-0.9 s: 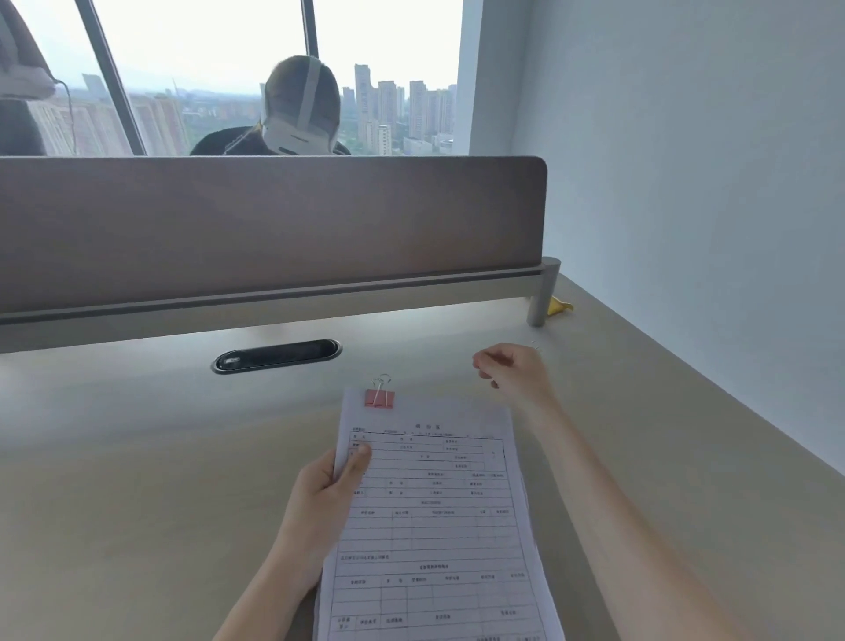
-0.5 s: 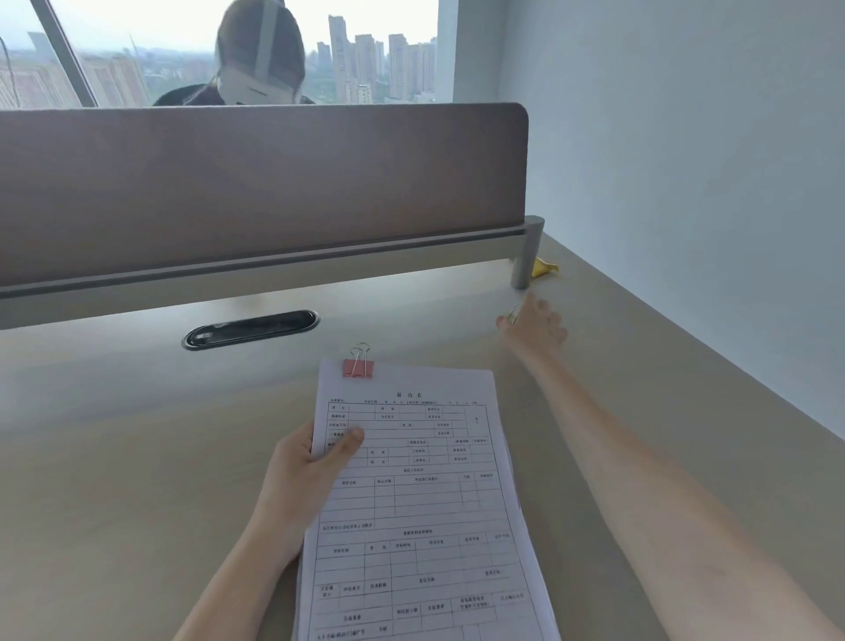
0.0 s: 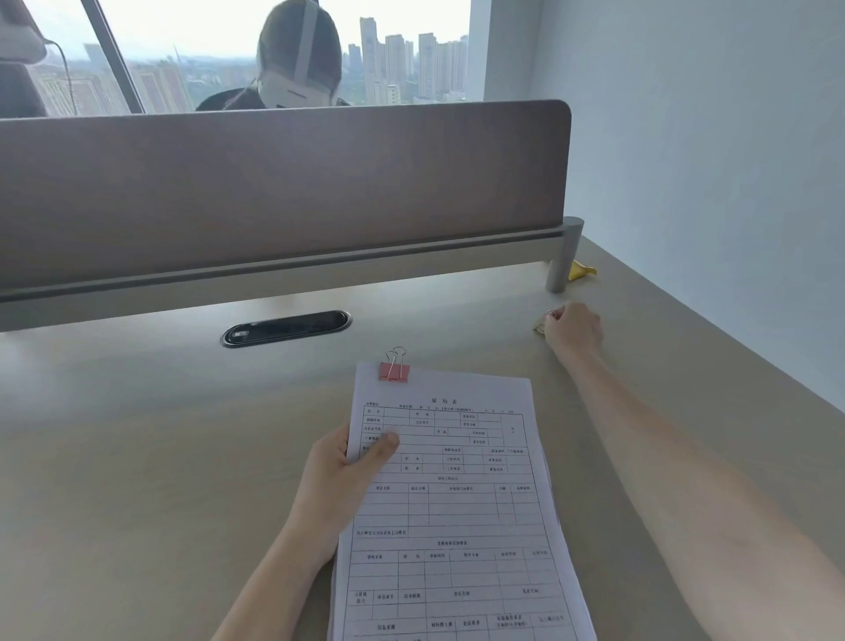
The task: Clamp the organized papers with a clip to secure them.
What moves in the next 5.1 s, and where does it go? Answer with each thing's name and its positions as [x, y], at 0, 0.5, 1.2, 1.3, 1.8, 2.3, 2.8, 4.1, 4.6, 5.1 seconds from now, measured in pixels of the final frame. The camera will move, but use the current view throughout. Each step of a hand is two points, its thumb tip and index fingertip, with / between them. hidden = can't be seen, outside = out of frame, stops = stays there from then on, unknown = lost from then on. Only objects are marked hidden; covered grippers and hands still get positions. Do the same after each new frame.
stack of printed forms with pink clip: [453, 505] [450, 510] [446, 510] [447, 509] [446, 512] [446, 515] [445, 525] stops
yellow binder clip: [541, 326] [498, 332] [482, 359] [486, 361] [498, 366] [501, 371] [510, 382] [510, 383] [510, 383] [515, 377]
right hand: [553, 315]/[554, 323] [506, 318]/[505, 330] [487, 341]/[478, 346] [489, 339]/[483, 347] [499, 347]/[491, 357] [501, 353]/[493, 362] [511, 361]/[502, 370] [509, 365]/[502, 376] [506, 362]/[501, 371] [511, 357]/[505, 365]

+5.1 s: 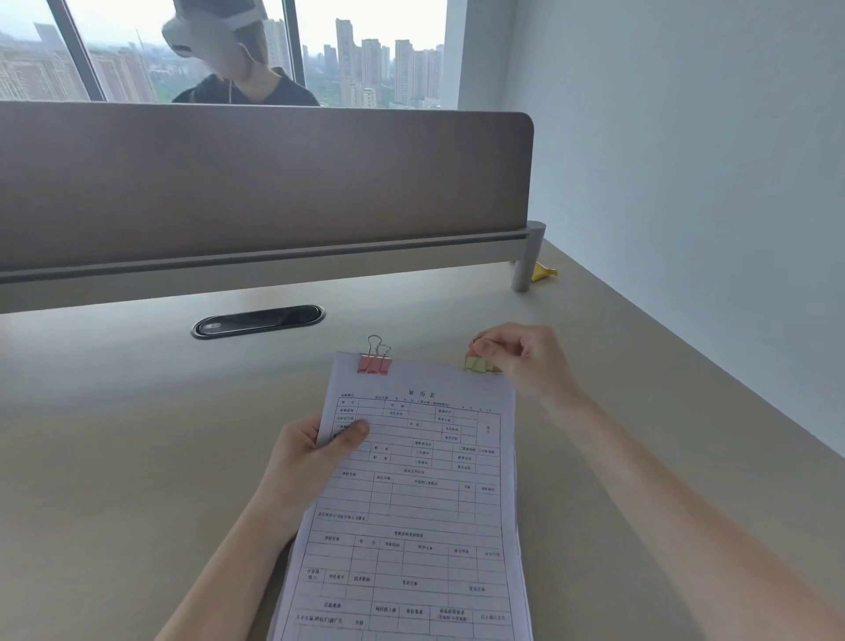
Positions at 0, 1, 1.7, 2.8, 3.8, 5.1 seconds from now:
stack of printed forms with pink clip: [409, 500] [408, 505] [411, 505] [413, 507] [410, 486] [573, 375]
yellow binder clip: [478, 363] [472, 377] [475, 375] [460, 383] [463, 359] [570, 297]
left hand: [362, 425]/[374, 422] [364, 429]/[377, 426] [364, 428]/[378, 427] [364, 429]/[378, 426] [355, 417]/[362, 415] [509, 316]/[489, 314]
right hand: [475, 345]/[469, 352] [468, 353]/[463, 371] [465, 344]/[469, 375] [453, 363]/[461, 380] [473, 374]/[451, 385] [594, 304]/[602, 320]

